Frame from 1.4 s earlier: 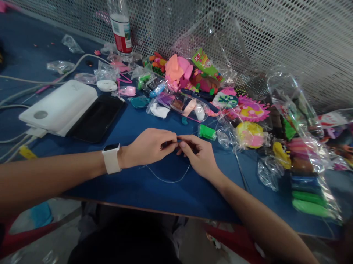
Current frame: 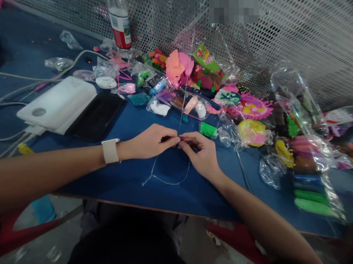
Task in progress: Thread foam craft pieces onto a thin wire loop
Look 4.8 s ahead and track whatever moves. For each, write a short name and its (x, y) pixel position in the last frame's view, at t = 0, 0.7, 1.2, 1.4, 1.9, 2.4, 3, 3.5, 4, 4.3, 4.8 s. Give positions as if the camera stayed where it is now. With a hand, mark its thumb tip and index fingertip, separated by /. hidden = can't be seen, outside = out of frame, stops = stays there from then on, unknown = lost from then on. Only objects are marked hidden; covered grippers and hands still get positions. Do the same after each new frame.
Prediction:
thin silver wire loop: (174, 184) (177, 186) (173, 180) (172, 180) (172, 178) (173, 175) (173, 180) (173, 178) (172, 181) (172, 180) (171, 172)
left hand: (181, 140)/(168, 150) (182, 137)/(170, 151) (178, 137)/(175, 146) (178, 136)/(173, 147) (181, 133)/(172, 145) (181, 137)/(173, 146) (181, 138)/(169, 147) (184, 139)/(171, 149) (182, 139)/(172, 149) (182, 136)/(173, 148) (183, 130)/(176, 140)
right hand: (179, 142)/(177, 138) (184, 143)/(182, 147) (182, 142)/(181, 134) (182, 141)/(179, 137) (185, 142)/(176, 147) (182, 145)/(180, 147) (179, 144)/(182, 149) (182, 146)/(185, 153) (179, 142)/(177, 150) (178, 142)/(177, 149) (180, 133)/(180, 142)

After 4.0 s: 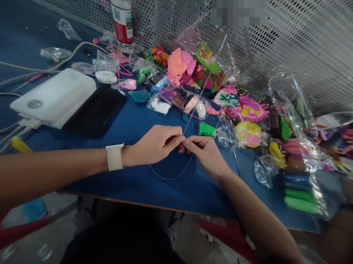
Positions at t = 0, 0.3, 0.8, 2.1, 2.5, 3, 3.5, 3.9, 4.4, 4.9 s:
thin silver wire loop: (172, 179) (172, 178) (171, 170) (176, 147) (177, 153) (176, 152) (179, 151) stops
left hand: (183, 137)/(173, 147) (183, 135)/(174, 146) (184, 129)/(177, 138) (187, 107)/(178, 116) (189, 114)/(180, 122) (186, 114)/(177, 121) (188, 111)/(178, 119) stops
right hand: (180, 140)/(178, 149) (179, 140)/(178, 147) (182, 132)/(180, 141) (188, 113)/(184, 116) (187, 118)/(189, 124) (185, 122)/(186, 124) (187, 116)/(187, 124) (184, 118)/(187, 125) (188, 115)/(187, 117) (188, 113)/(187, 121)

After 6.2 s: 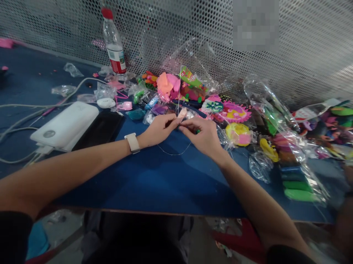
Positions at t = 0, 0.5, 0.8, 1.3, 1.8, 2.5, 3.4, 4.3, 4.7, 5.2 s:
thin silver wire loop: (175, 155) (176, 171) (177, 166) (178, 165) (180, 176) (182, 171) (175, 173) (173, 168) (173, 172) (174, 173)
left hand: (180, 120)/(172, 129) (177, 131)/(179, 126) (177, 143)/(181, 138) (181, 150)/(180, 146) (180, 145)/(179, 150) (182, 156)/(185, 139) (192, 130)/(177, 153) (175, 136)/(180, 134) (179, 138)/(176, 141) (177, 140)/(175, 139)
right hand: (180, 127)/(179, 127) (186, 133)/(183, 136) (184, 142)/(181, 144) (188, 149)/(181, 153) (188, 145)/(185, 148) (193, 139)/(191, 139) (184, 150)/(178, 153) (182, 138)/(179, 141) (182, 139)/(178, 142) (181, 138)/(181, 141)

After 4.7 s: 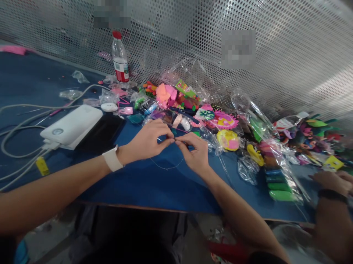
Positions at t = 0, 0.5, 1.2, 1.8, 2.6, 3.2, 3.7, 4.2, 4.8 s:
left hand: (175, 139)/(172, 141) (173, 141)/(171, 140) (178, 137)/(167, 143) (175, 130)/(168, 142) (178, 139)/(169, 147) (173, 134)/(165, 146) (171, 139)/(170, 142) (174, 138)/(171, 139) (172, 139)/(175, 137)

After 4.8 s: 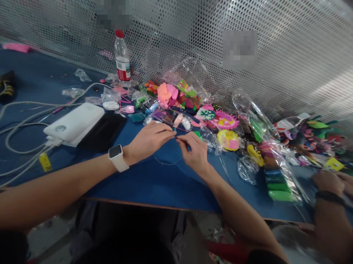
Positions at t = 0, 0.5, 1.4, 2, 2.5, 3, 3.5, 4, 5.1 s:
thin silver wire loop: (170, 164) (171, 165) (172, 169) (173, 169) (173, 167) (173, 165) (172, 168) (176, 164) (167, 153)
left hand: (173, 138)/(175, 136) (175, 136)/(174, 141) (176, 144)/(174, 137) (179, 143)/(174, 137) (178, 145)/(169, 143) (179, 143)/(172, 143) (179, 133)/(172, 146) (179, 132)/(174, 139) (165, 119)/(162, 124)
right hand: (179, 139)/(175, 141) (180, 140)/(176, 141) (181, 137)/(177, 137) (180, 136)/(178, 136) (182, 135)/(178, 138) (181, 135)/(178, 137) (180, 136)/(177, 137) (184, 133)/(180, 136) (171, 142)/(174, 128)

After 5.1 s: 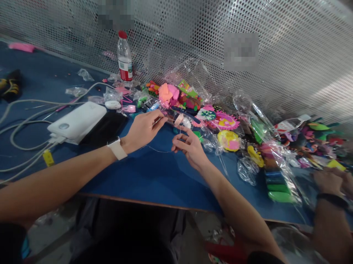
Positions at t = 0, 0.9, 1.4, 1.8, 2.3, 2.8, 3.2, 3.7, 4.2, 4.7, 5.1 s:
thin silver wire loop: (167, 152) (166, 148) (176, 135) (179, 133) (181, 128) (181, 129) (179, 129) (178, 135) (176, 139) (178, 144) (176, 155)
left hand: (166, 119)/(163, 124) (163, 115)/(160, 120) (159, 104)/(160, 112) (171, 125)/(171, 127) (176, 137)/(180, 132) (176, 133)/(179, 133) (175, 132)/(177, 133) (171, 124)/(172, 131) (172, 126)/(169, 135) (173, 128)/(170, 136) (171, 132)/(173, 126)
right hand: (172, 141)/(175, 128) (171, 139)/(170, 140) (190, 125)/(187, 131) (192, 124)/(189, 129) (188, 126)/(186, 131) (188, 127)/(187, 131) (186, 127)/(185, 130) (184, 129)/(193, 120) (179, 143)/(181, 134) (194, 124)/(192, 125) (186, 128)/(187, 132)

